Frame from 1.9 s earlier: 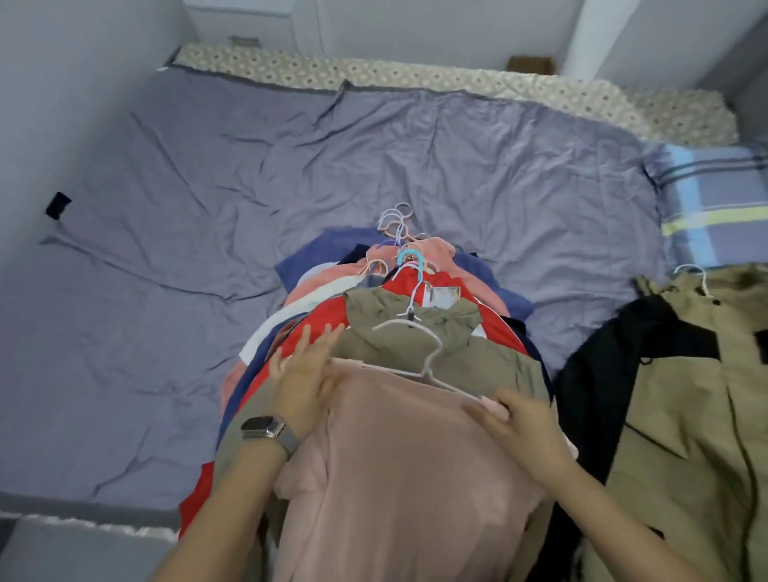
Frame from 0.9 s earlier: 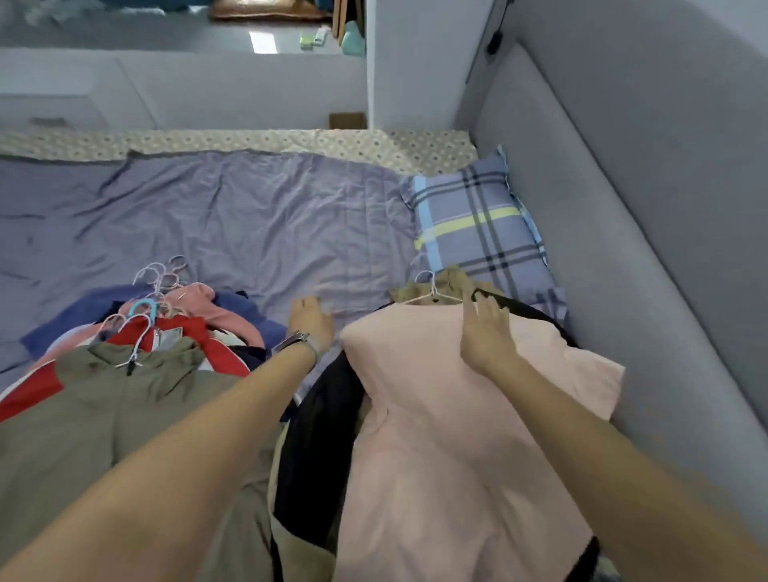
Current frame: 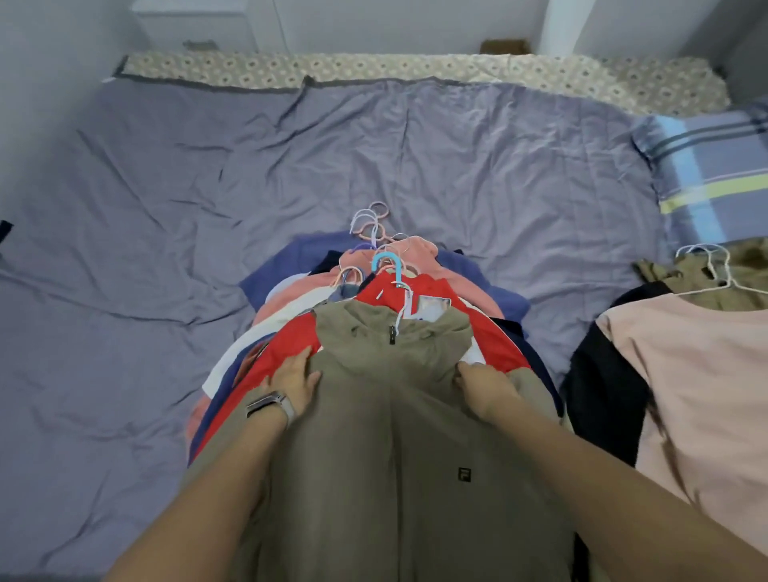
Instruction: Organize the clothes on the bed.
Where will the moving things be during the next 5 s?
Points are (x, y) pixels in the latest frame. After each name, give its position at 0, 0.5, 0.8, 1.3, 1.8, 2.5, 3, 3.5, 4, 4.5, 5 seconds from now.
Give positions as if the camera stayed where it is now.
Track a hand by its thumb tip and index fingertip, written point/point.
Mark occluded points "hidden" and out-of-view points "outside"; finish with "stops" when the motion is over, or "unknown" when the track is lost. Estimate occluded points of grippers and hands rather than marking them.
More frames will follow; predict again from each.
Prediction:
olive zip jacket: (390, 450) outside outside outside (614, 284) stops
red and white jacket: (414, 294) (414, 294) (414, 294) (414, 294) (414, 294) (391, 440) (403, 517) outside outside (733, 406) (733, 406)
gray printed T-shirt: hidden hidden hidden hidden hidden hidden (381, 484) (381, 484) (381, 484) (381, 484) (391, 466)
left hand: (316, 369)/(310, 347) (412, 478)/(412, 459) outside outside (624, 393)/(590, 350) (338, 338)/(329, 324) (355, 460)/(350, 460) unknown
right hand: (461, 377)/(462, 373) (664, 495)/(668, 507) outside unknown

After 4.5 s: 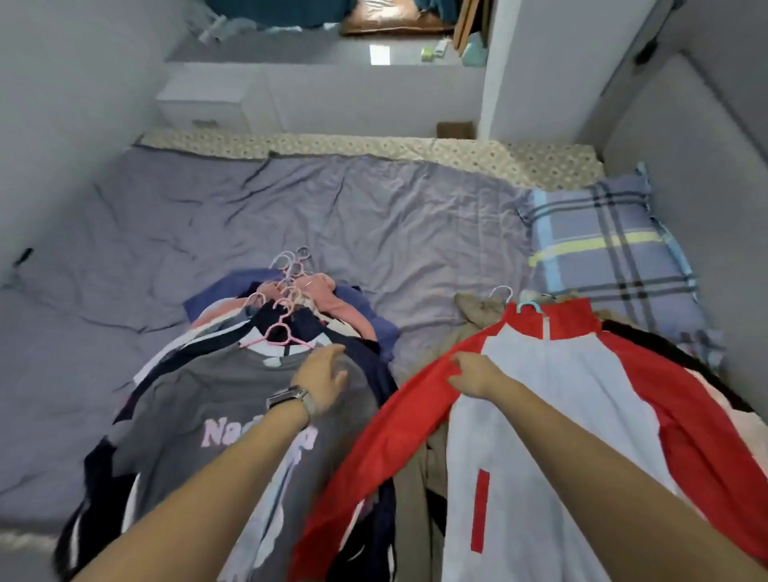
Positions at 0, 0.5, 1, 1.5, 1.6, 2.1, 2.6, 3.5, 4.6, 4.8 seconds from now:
gray printed T-shirt: (240, 450) (253, 444) (224, 466) outside outside outside (570, 478) (473, 355) stops
navy and white jacket: (288, 330) (288, 330) (288, 330) (288, 330) (288, 330) (288, 330) (288, 330) (255, 414) outside outside
left hand: (342, 373)/(340, 347) (198, 371)/(196, 348) (183, 375)/(185, 388) outside outside (493, 549)/(462, 561) (523, 323)/(510, 307) (220, 352)/(213, 340) outside outside
right hand: (453, 376)/(455, 366) (312, 372)/(329, 352) (304, 391)/(313, 401) outside outside outside (676, 354)/(697, 326) (316, 367)/(332, 351) outside outside

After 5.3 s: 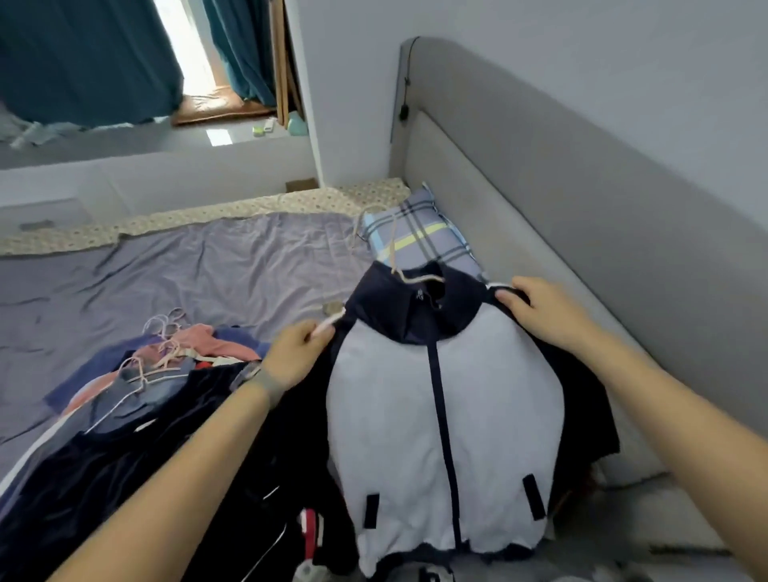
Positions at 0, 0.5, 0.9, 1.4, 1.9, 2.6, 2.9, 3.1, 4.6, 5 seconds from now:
navy and white jacket: (444, 420) (440, 376) (440, 376) (440, 376) (440, 376) (440, 376) (440, 376) (440, 376) hidden hidden
dark velvet sweatshirt: (132, 480) (132, 480) (158, 495) (190, 491) (90, 564) outside outside (353, 570) (357, 384) (357, 384)
left hand: (331, 328)/(332, 344) (173, 440)/(163, 427) (43, 472)/(45, 457) (71, 454)/(68, 456) outside outside outside (212, 513)/(210, 506) outside (25, 485)/(35, 475)
right hand: (498, 292)/(514, 308) (308, 373)/(304, 365) (201, 395)/(199, 368) (211, 401)/(223, 370) (127, 440)/(142, 434) outside (401, 581)/(398, 575) (475, 484)/(475, 483) (175, 484)/(185, 487) (186, 415)/(201, 406)

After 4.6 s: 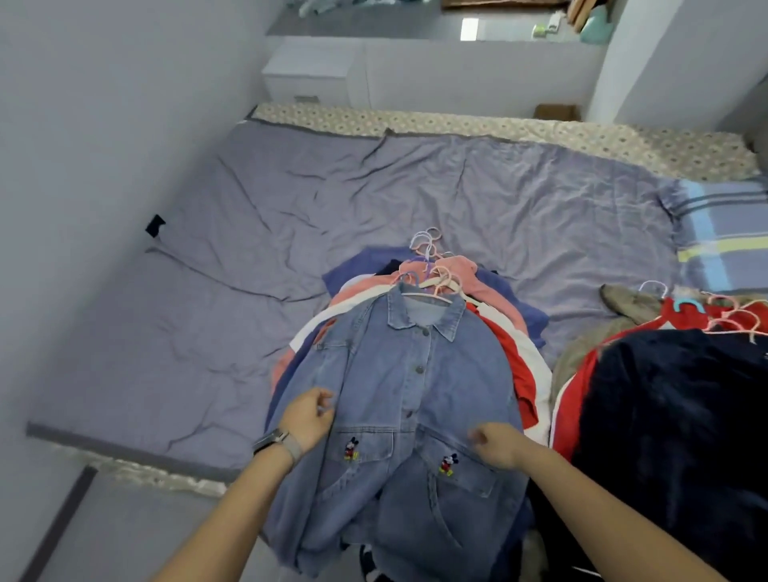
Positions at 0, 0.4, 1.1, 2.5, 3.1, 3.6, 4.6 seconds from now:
blue denim jacket: (402, 414) (402, 414) (402, 399) outside outside outside (662, 454)
rust fleece pants: hidden (360, 369) (360, 369) (360, 369) (360, 369) (360, 369) (396, 419)
left hand: (326, 411)/(328, 398) (359, 380)/(360, 371) (370, 351)/(352, 326) outside outside outside (339, 382)/(342, 370)
right hand: (482, 447)/(481, 451) (474, 367)/(482, 360) (444, 329)/(463, 348) unknown

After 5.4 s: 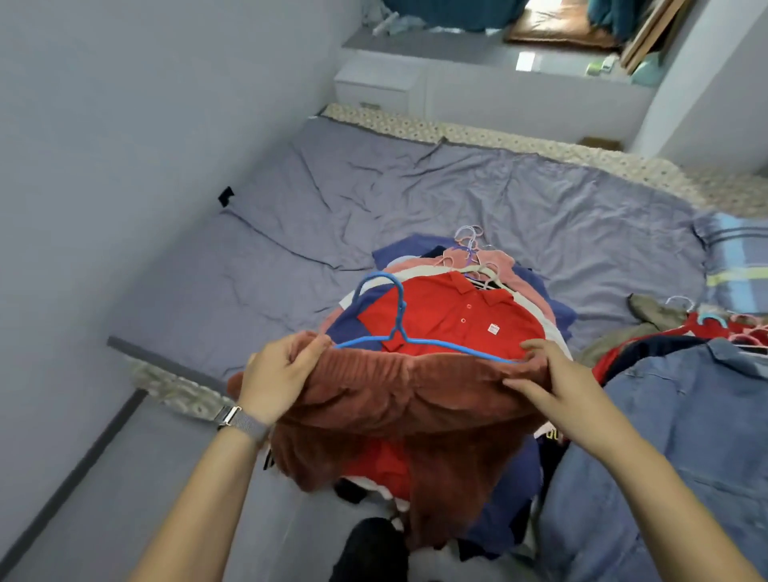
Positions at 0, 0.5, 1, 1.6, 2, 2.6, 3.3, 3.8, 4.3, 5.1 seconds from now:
rust fleece pants: (408, 408) (180, 430) (177, 321) (246, 283) stops
red polo shirt: (450, 324) (450, 324) (450, 324) (450, 324) (450, 324) (450, 324) (453, 352) (438, 441) outside outside
left hand: (327, 339)/(338, 346) outside outside/(15, 221) (174, 213)/(178, 201) (258, 262)/(269, 252) (423, 289)/(414, 280) (435, 270)/(439, 258) (417, 361)/(426, 358) outside outside
right hand: (502, 382)/(514, 348) (166, 342)/(185, 337) (142, 227)/(178, 231) (231, 215)/(261, 214) (354, 329)/(377, 333) (510, 310)/(528, 289) (502, 320)/(517, 328) (542, 454)/(555, 472) outside outside

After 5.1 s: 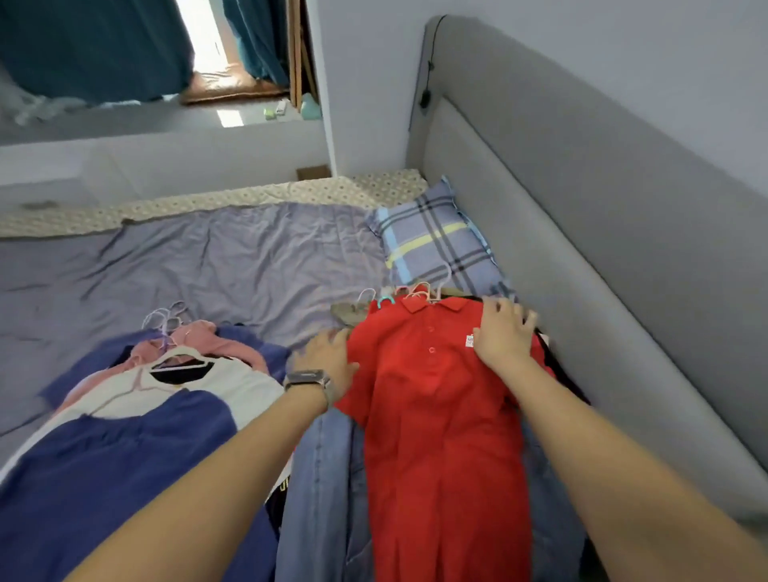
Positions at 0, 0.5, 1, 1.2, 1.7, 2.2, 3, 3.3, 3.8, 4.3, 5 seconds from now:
red polo shirt: (438, 420) (478, 386) stops
blue pants: (120, 480) (120, 480) (120, 480) (129, 497) (32, 524) outside outside outside outside stops
white T-shirt: (216, 386) (216, 386) (216, 386) (216, 386) (216, 386) (216, 386) (216, 386) (216, 386) (216, 386) (216, 386) (99, 476)
left hand: (357, 362)/(345, 328) (90, 467)/(83, 445) (19, 504)/(13, 481) (19, 517)/(11, 498) outside outside outside outside outside (42, 448)/(51, 425) (27, 424)/(22, 404)
right hand: (478, 329)/(487, 299) (235, 402)/(231, 396) (173, 421)/(190, 386) (162, 426)/(185, 399) (14, 447)/(55, 442) outside outside outside outside/(21, 464) (204, 416)/(219, 390) (141, 415)/(181, 427)

